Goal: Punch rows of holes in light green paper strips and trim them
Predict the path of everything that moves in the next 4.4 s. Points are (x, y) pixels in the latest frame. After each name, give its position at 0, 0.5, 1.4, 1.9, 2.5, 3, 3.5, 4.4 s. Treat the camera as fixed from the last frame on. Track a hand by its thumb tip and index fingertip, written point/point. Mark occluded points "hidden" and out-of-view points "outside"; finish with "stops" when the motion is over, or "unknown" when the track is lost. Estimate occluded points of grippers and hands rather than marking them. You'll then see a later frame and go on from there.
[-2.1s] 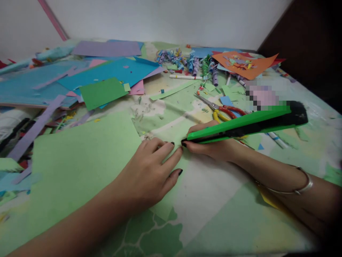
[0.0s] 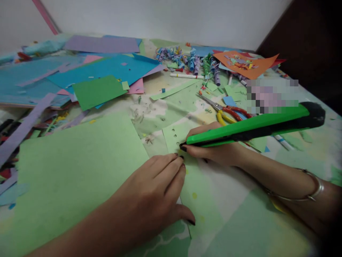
green and black utility knife: (248, 129) (246, 129) (249, 131) (249, 130) (268, 167) hidden hidden hidden
light green paper strip with holes: (193, 182) (193, 180) (196, 182) (195, 181) (192, 173) (189, 152) (202, 149) (208, 162)
left hand: (197, 215)/(186, 170) (196, 208)/(185, 170) (197, 216)/(187, 174) (198, 216)/(188, 175) (180, 156)/(174, 122) (176, 106)/(167, 103) (195, 127)/(176, 90) (194, 124)/(182, 97)
right hand: (185, 147)/(194, 153) (185, 148)/(190, 153) (184, 149)/(189, 152) (184, 148)/(191, 153) (203, 127)/(194, 126) (212, 112)/(204, 109) (199, 155)/(198, 160) (204, 162)/(195, 163)

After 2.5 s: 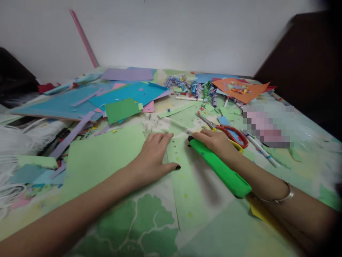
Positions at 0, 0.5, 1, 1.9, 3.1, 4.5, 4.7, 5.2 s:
green and black utility knife: (218, 166) (227, 202) stops
light green paper strip with holes: (185, 178) (182, 159) (187, 155) (190, 163) (198, 173) (201, 183) stops
left hand: (177, 163)/(174, 136) (174, 126)/(168, 122) (181, 140)/(172, 117) (181, 138)/(176, 121) (188, 156)/(191, 146) (189, 155)/(189, 153) (190, 163)/(191, 152) (192, 160)/(194, 152)
right hand: (197, 141)/(191, 140) (203, 129)/(199, 127) (185, 159)/(188, 165) (185, 162)/(183, 166) (190, 163)/(184, 165) (190, 169)/(187, 174) (191, 167)/(187, 171) (192, 168)/(188, 170)

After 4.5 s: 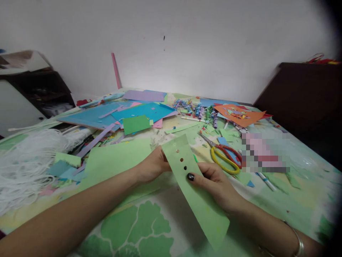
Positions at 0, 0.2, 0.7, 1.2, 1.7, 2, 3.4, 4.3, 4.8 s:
light green paper strip with holes: (196, 189) (197, 188) (198, 189) (200, 188) (200, 188) (200, 190) (191, 159) (173, 162) (166, 161)
scissors with yellow and red handles: (218, 151) (218, 151) (218, 151) (218, 151) (218, 151) (218, 151) (218, 151) (221, 150) (211, 151)
left hand: (188, 165)/(188, 164) (188, 171)/(190, 163) (190, 168)/(192, 163) (187, 166)/(187, 158) (186, 163)/(189, 160) (180, 163)/(190, 161) (182, 151)/(173, 129) (181, 154)/(178, 134) (175, 156)/(180, 139)

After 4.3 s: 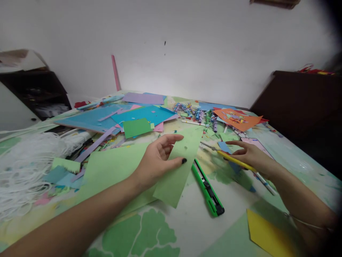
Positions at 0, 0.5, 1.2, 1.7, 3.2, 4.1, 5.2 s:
light green paper strip with holes: (179, 168) (171, 166) (169, 166) (170, 169) (169, 176) (196, 180) (190, 166)
scissors with yellow and red handles: (226, 155) (221, 159) (215, 160) (219, 160) (211, 167) (235, 159) (224, 168)
left hand: (187, 160)/(183, 139) (180, 161)/(184, 144) (176, 161)/(182, 144) (179, 166)/(185, 150) (179, 172)/(184, 158) (196, 165)/(196, 161) (183, 151)/(190, 145)
right hand: (225, 153)/(224, 145) (220, 167)/(215, 150) (221, 162)/(212, 152) (216, 172)/(212, 150) (215, 172)/(204, 156) (210, 167)/(206, 154) (212, 177)/(209, 163)

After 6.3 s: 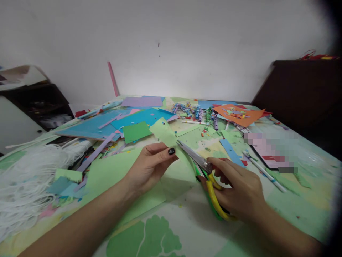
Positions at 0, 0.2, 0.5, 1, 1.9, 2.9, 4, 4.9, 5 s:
light green paper strip with holes: (179, 156) (180, 155) (177, 149) (177, 150) (177, 150) (181, 174) (169, 177) (176, 172) (174, 172)
scissors with yellow and red handles: (208, 171) (208, 171) (206, 172) (209, 171) (212, 169) (217, 166) stops
left hand: (176, 151)/(170, 150) (177, 147)/(169, 148) (173, 149)/(165, 147) (174, 150)/(165, 147) (173, 151)/(165, 147) (175, 149)/(181, 140) stops
right hand: (203, 175)/(207, 163) (205, 175)/(206, 163) (206, 174)/(206, 165) (207, 172)/(207, 163) (203, 172)/(210, 163) (207, 180)/(213, 163) (212, 172)/(214, 160) (211, 171)/(216, 163) (210, 172)/(217, 165)

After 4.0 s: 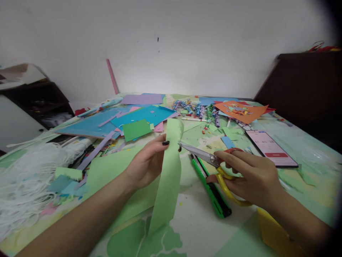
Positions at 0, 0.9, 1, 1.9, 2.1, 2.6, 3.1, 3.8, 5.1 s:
green and black utility knife: (210, 186) (210, 186) (210, 186) (210, 186) (210, 186) (210, 186) (210, 186) (210, 186) (230, 157)
light green paper strip with holes: (169, 175) (176, 170) (174, 170) (177, 182) (181, 174) (186, 178) (176, 161) (173, 166) (198, 184)
scissors with yellow and red handles: (218, 164) (217, 164) (217, 165) (215, 167) (219, 163) (213, 167) (218, 155) (217, 153) (215, 145)
left hand: (171, 145)/(178, 138) (174, 144)/(181, 138) (174, 144)/(180, 137) (177, 150)/(187, 143) (175, 147)/(185, 139) (178, 147)/(189, 143) (176, 144)/(175, 144) (183, 156)/(176, 138) (223, 254)/(219, 210)
right hand: (213, 170)/(216, 158) (213, 169)/(218, 160) (211, 170)/(218, 163) (206, 178)/(210, 159) (207, 177)/(215, 157) (209, 174)/(210, 158) (213, 161)/(216, 153) (218, 157)/(216, 153) (216, 150)/(201, 145)

